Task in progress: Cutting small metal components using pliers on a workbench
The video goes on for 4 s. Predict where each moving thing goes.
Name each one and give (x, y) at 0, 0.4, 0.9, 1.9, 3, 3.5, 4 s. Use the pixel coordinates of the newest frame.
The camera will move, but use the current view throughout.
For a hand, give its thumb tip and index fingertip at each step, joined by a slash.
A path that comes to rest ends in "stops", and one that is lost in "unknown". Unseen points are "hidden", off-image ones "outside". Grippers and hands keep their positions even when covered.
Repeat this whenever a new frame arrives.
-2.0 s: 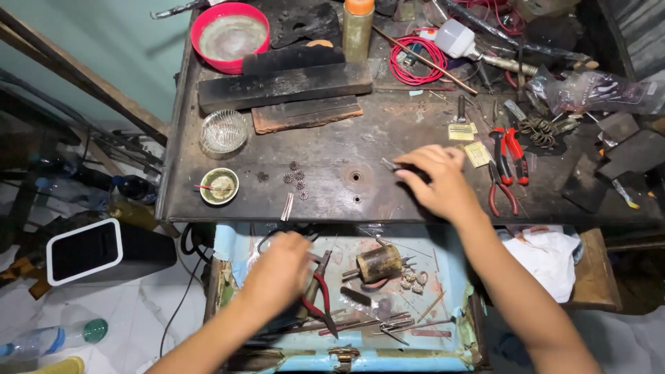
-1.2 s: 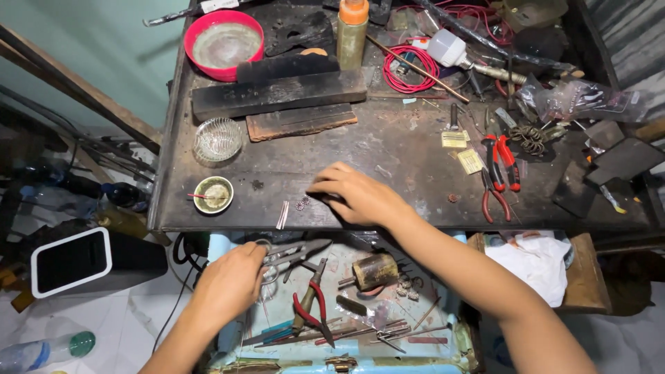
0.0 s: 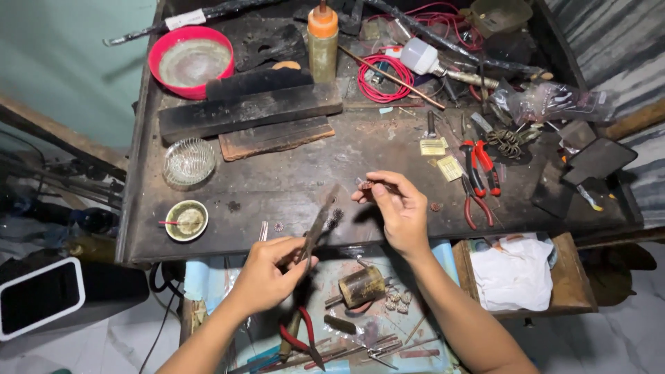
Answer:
long metal shears: (316, 229) (332, 224) (334, 228) stops
right hand: (375, 187)/(368, 178) (373, 191)/(372, 178) (364, 196)/(368, 182) stops

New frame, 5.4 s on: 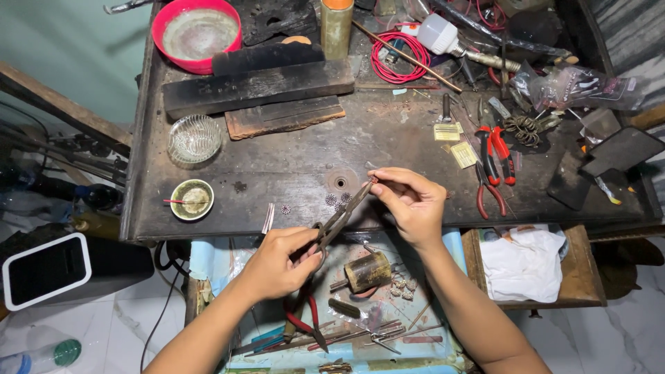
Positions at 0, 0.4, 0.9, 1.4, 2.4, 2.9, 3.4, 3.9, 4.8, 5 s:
long metal shears: (339, 219) (339, 217) (339, 217) (339, 217) (340, 217) (326, 216) (275, 191) (246, 186) (337, 196) (337, 204)
small copper filigree piece: (373, 180) (374, 179) (375, 177) (373, 179) (373, 181) (373, 178) (365, 195) hidden hidden hidden
small copper filigree piece: (286, 210) (286, 210) (286, 210) (286, 210) (286, 210) (286, 210) (286, 210) (286, 210) (376, 169) (376, 169)
left hand: (322, 252)/(316, 254) (319, 254)/(325, 252) (320, 251)/(325, 245) (323, 253)/(316, 255) (319, 253)/(319, 254) (316, 249)/(323, 242) (288, 216)/(290, 205) (266, 201)/(263, 188) (325, 225)/(326, 222) (322, 236)/(319, 238)
right hand: (373, 187)/(379, 174) (372, 186)/(378, 174) (375, 183)/(382, 168) (371, 185)/(378, 175) (370, 187)/(379, 179) (370, 184)/(378, 175) (369, 198)/(368, 189) (309, 225)/(304, 203) (380, 174)/(376, 161) (380, 175)/(384, 158)

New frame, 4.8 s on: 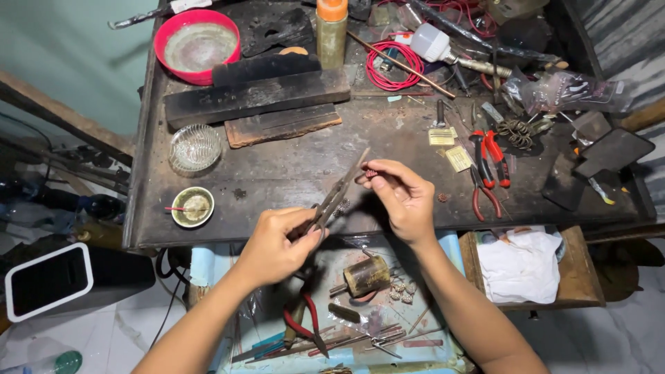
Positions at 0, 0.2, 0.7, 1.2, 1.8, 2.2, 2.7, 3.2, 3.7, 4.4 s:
long metal shears: (332, 199) (333, 208) (333, 210) stops
left hand: (322, 228)/(323, 226) (320, 239)/(316, 242) (316, 245)/(313, 247) (316, 247)/(313, 247) (315, 248)/(311, 251) (315, 243)/(322, 238) (317, 245)/(321, 242) (313, 243)/(317, 248) (315, 245)/(319, 244) (314, 244)/(322, 242)

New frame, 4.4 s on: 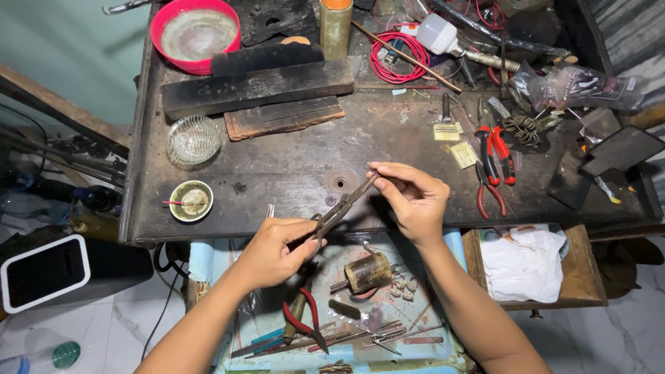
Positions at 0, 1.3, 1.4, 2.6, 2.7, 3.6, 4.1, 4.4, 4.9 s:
left hand: (316, 241)/(324, 240) (317, 243)/(320, 242) (317, 244)/(320, 243) (317, 242)/(319, 237) (318, 243)/(320, 238) (315, 244)/(318, 241) (314, 243)/(322, 240) (314, 243)/(320, 239) (310, 244)/(310, 240)
right hand: (372, 181)/(378, 170) (373, 181)/(379, 170) (372, 182)/(378, 170) (378, 180)/(394, 165) (379, 180)/(389, 169) (373, 183)/(380, 173) stops

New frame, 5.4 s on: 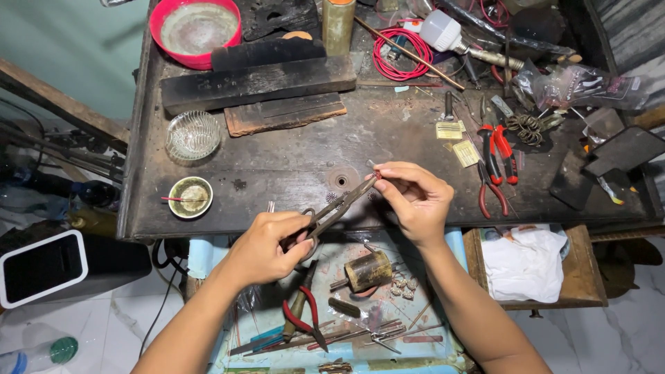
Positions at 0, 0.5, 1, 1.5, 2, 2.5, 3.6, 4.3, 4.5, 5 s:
left hand: (307, 242)/(317, 227) (304, 239)/(316, 231) (309, 241)/(314, 235) (305, 242)/(314, 231) (307, 241)/(315, 231) (308, 244)/(315, 233) (310, 239)/(320, 232) (307, 240)/(308, 236) stops
right hand: (375, 181)/(381, 173) (375, 180)/(381, 171) (379, 181)/(385, 169) (378, 181)/(383, 170) (380, 182)/(384, 169) (375, 185)/(380, 172) (375, 183)/(378, 171) (386, 179)/(385, 168) stops

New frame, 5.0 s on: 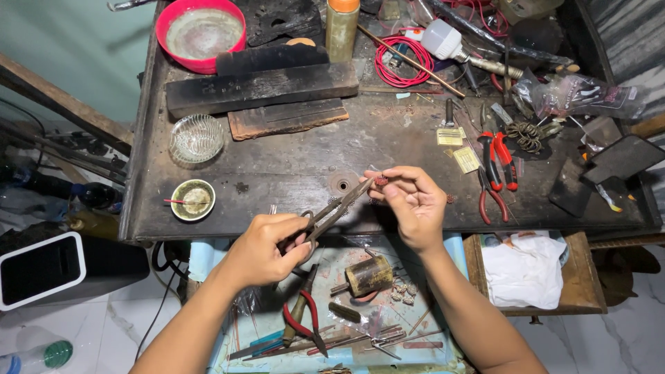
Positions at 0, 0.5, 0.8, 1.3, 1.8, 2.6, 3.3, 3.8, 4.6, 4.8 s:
left hand: (310, 244)/(307, 241) (309, 245)/(309, 240) (309, 246)/(308, 241) (309, 247)/(314, 236) (307, 247)/(315, 235) (310, 249)/(320, 236) (310, 241)/(320, 235) (313, 246)/(314, 242) (309, 247)/(316, 236) (310, 246)/(316, 237)

